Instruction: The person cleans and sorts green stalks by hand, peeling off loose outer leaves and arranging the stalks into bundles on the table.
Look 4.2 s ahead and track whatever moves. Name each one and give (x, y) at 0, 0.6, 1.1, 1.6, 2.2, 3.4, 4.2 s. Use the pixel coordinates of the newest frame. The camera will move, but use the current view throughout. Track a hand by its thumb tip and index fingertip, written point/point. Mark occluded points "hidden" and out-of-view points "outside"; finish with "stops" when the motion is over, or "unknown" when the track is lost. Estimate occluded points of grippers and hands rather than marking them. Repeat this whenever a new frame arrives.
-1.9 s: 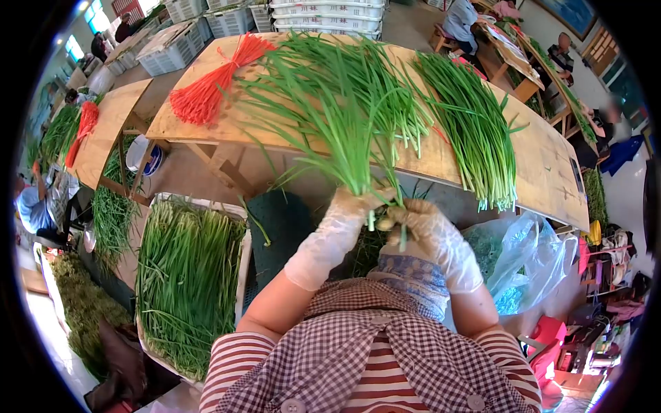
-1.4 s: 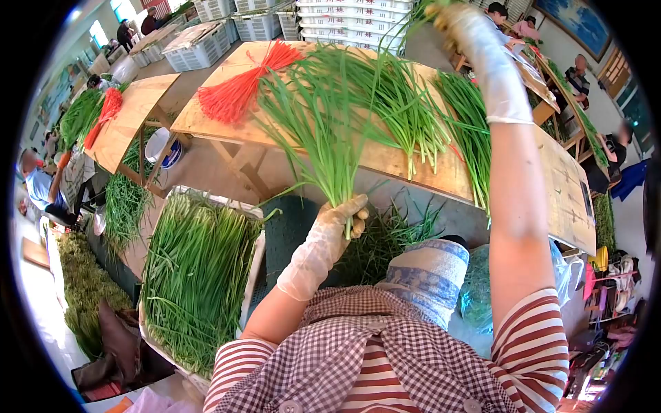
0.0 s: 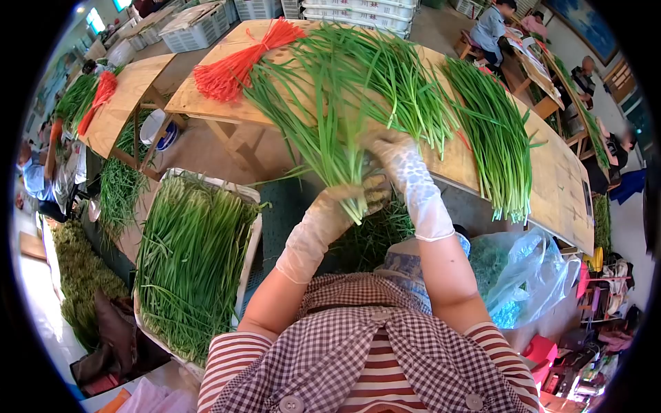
thick bunch of green stalks: (328, 145) (327, 144) (328, 144) (332, 143) (353, 140) (319, 73) (338, 137)
left hand: (360, 186)/(375, 170) (362, 171)/(376, 169) (360, 170)/(368, 173) (366, 172)/(369, 175) (377, 170)/(387, 172) (358, 86)/(364, 89) (368, 125)/(365, 124)
right hand: (362, 137)/(360, 140) (381, 141)/(386, 140) (381, 182)/(377, 180) (388, 185)/(381, 185) (390, 188)/(390, 176) (418, 78)/(438, 54) (420, 238)/(434, 199)

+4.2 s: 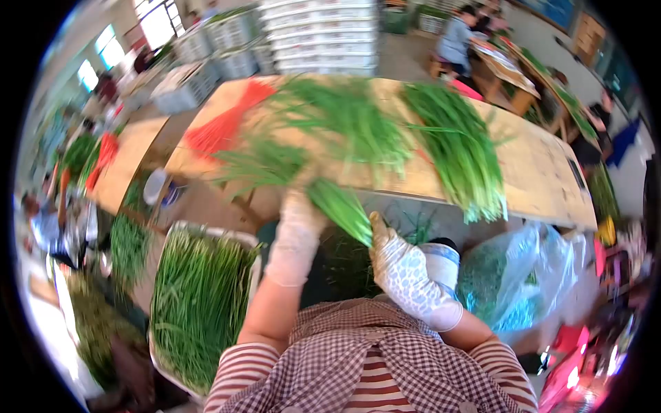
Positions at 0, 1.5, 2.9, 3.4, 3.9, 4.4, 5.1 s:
thick bunch of green stalks: (299, 178) (469, 150) hidden hidden hidden hidden hidden
thin bunch of green stalks: hidden hidden (303, 145) (315, 169) (304, 171) (296, 161) (320, 176)
left hand: (315, 163)/(315, 163) (407, 215)/(396, 195) (322, 167)/(332, 171) (343, 192)/(349, 196) (324, 189)/(335, 192) (314, 173)/(324, 186) (336, 194)/(342, 197)
right hand: (382, 250)/(383, 213) (501, 161)/(508, 159) (365, 153)/(374, 157) (356, 206)/(351, 204) (368, 227)/(366, 219) (366, 188)/(383, 184) (350, 210)/(351, 211)

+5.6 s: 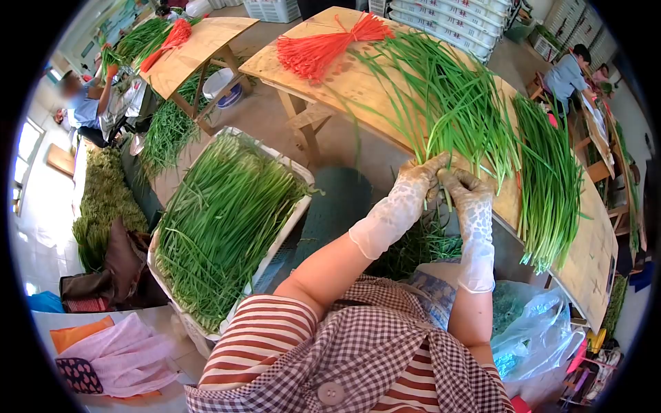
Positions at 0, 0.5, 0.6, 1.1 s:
thin bunch of green stalks: (432, 129) (408, 116) (400, 111) (432, 145)
left hand: (443, 154)/(441, 165) (434, 139)/(433, 158) (423, 129)/(421, 147) (428, 170)/(426, 184)
right hand: (443, 173)/(443, 175) (447, 206)/(446, 207) (430, 266)/(431, 264) (450, 204)/(435, 207)

